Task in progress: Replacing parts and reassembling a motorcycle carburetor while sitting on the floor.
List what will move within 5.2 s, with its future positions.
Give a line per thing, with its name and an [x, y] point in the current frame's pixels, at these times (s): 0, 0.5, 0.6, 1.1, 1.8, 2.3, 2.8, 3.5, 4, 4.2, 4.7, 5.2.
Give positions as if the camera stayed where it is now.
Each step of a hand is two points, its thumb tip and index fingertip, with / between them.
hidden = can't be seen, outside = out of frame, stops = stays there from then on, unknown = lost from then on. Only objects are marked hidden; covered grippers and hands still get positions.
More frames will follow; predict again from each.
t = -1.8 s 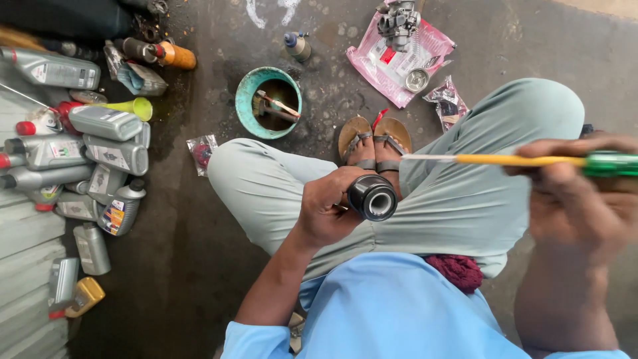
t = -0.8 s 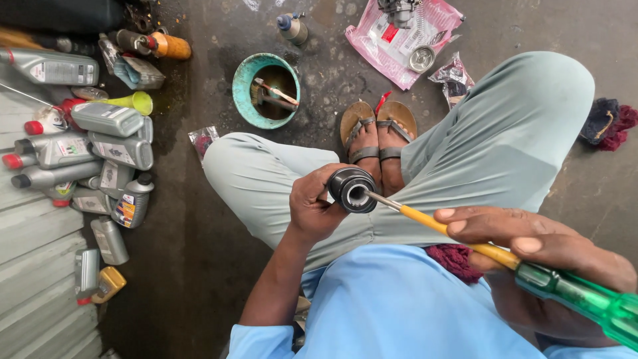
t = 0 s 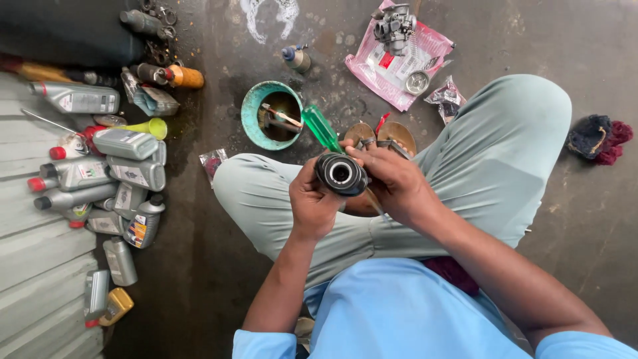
black carburetor slide with diaphragm: [341, 174] [361, 167] [353, 163] [310, 181] [337, 191] [350, 196] [349, 198] [345, 202] [344, 211] [336, 208] [333, 201] [334, 200]
green-handled screwdriver with yellow shaft: [341, 157] [329, 158] [331, 163] [282, 176] [317, 180] [329, 181] [331, 183] [332, 187] [350, 186] [474, 140] [439, 249] [415, 242]
small orange needle retainer: hidden hidden hidden [374, 178] [386, 189] [367, 198] hidden hidden hidden hidden hidden hidden
left hand: [355, 186]/[344, 156] [345, 179]/[354, 153] [343, 181]/[350, 156] [308, 192]/[306, 169] [340, 200]/[334, 177] [351, 203]/[346, 182] [354, 202]/[347, 186] [352, 205]/[348, 190] [357, 212]/[350, 198] [348, 209]/[341, 195] [346, 205]/[338, 190] [346, 206]/[337, 188]
right hand: [361, 177]/[353, 147] [369, 142]/[349, 142] [365, 146]/[356, 137] [384, 180]/[361, 159] [399, 188]/[377, 182] [376, 204]/[370, 189] [364, 213]/[355, 199] [372, 200]/[367, 187] [368, 199]/[358, 185] [426, 158]/[426, 154] [380, 231]/[397, 213] [369, 227]/[380, 211]

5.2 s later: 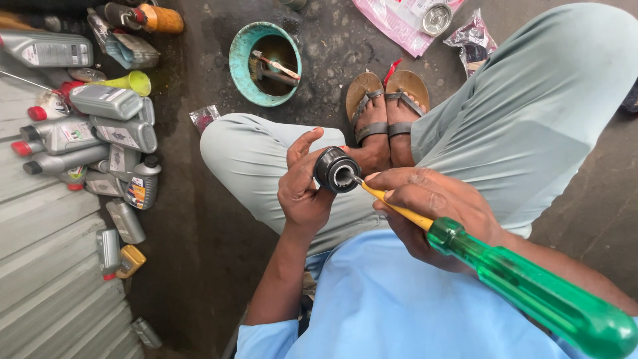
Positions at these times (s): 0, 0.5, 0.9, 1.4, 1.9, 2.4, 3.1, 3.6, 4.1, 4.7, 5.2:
black carburetor slide with diaphragm: [337, 171] [338, 172] [338, 171] [336, 170] [339, 173] [336, 175] [338, 185] [338, 186] [339, 188] [337, 188] [338, 194]
green-handled screwdriver with yellow shaft: [431, 226] [427, 218] [440, 225] [444, 246] [410, 227] [429, 244] [411, 236] [467, 237] [437, 229] [426, 228] [412, 226]
left hand: [350, 177]/[340, 158] [350, 176]/[341, 161] [354, 177]/[345, 155] [352, 178]/[343, 156] [353, 178]/[345, 160] [349, 178]/[343, 160] [352, 189]/[343, 170] [347, 191]/[344, 169] [348, 191]/[343, 171] [349, 193]/[342, 173] [351, 200]/[346, 182]
right hand: [376, 207]/[390, 191] [375, 199]/[391, 187] [383, 203]/[401, 192] [379, 213]/[399, 200] [371, 212]/[379, 197] [377, 213]/[393, 205] [372, 217]/[380, 205] [396, 221]/[414, 208] [387, 212]/[401, 199] [380, 214]/[391, 204] [381, 222]/[384, 206]

